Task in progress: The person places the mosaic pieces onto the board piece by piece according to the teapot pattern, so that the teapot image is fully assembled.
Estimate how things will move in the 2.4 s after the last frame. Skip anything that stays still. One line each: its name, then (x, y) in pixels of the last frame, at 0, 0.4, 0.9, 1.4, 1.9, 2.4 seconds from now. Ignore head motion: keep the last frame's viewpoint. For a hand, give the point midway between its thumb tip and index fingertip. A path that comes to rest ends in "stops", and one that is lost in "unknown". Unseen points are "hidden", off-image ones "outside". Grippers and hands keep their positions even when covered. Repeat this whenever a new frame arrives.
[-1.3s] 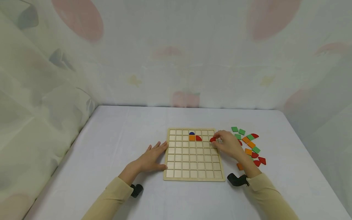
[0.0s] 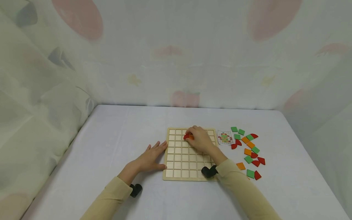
right hand: (182, 137) (181, 137) (181, 138) (181, 138) (183, 137) (198, 136)

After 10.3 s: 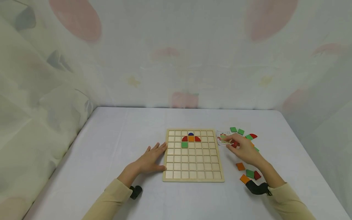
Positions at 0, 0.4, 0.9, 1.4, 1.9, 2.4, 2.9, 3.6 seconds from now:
green square tile: hidden (247, 159) (247, 159) (249, 159) (248, 159) (247, 158) (240, 154) (220, 147)

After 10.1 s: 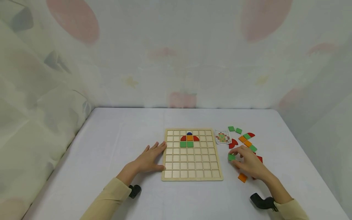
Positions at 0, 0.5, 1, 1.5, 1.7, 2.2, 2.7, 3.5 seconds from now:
green square tile: (232, 158) (216, 149) (205, 145) (200, 144) stops
right hand: (228, 159) (212, 151) (200, 147) (195, 146) stops

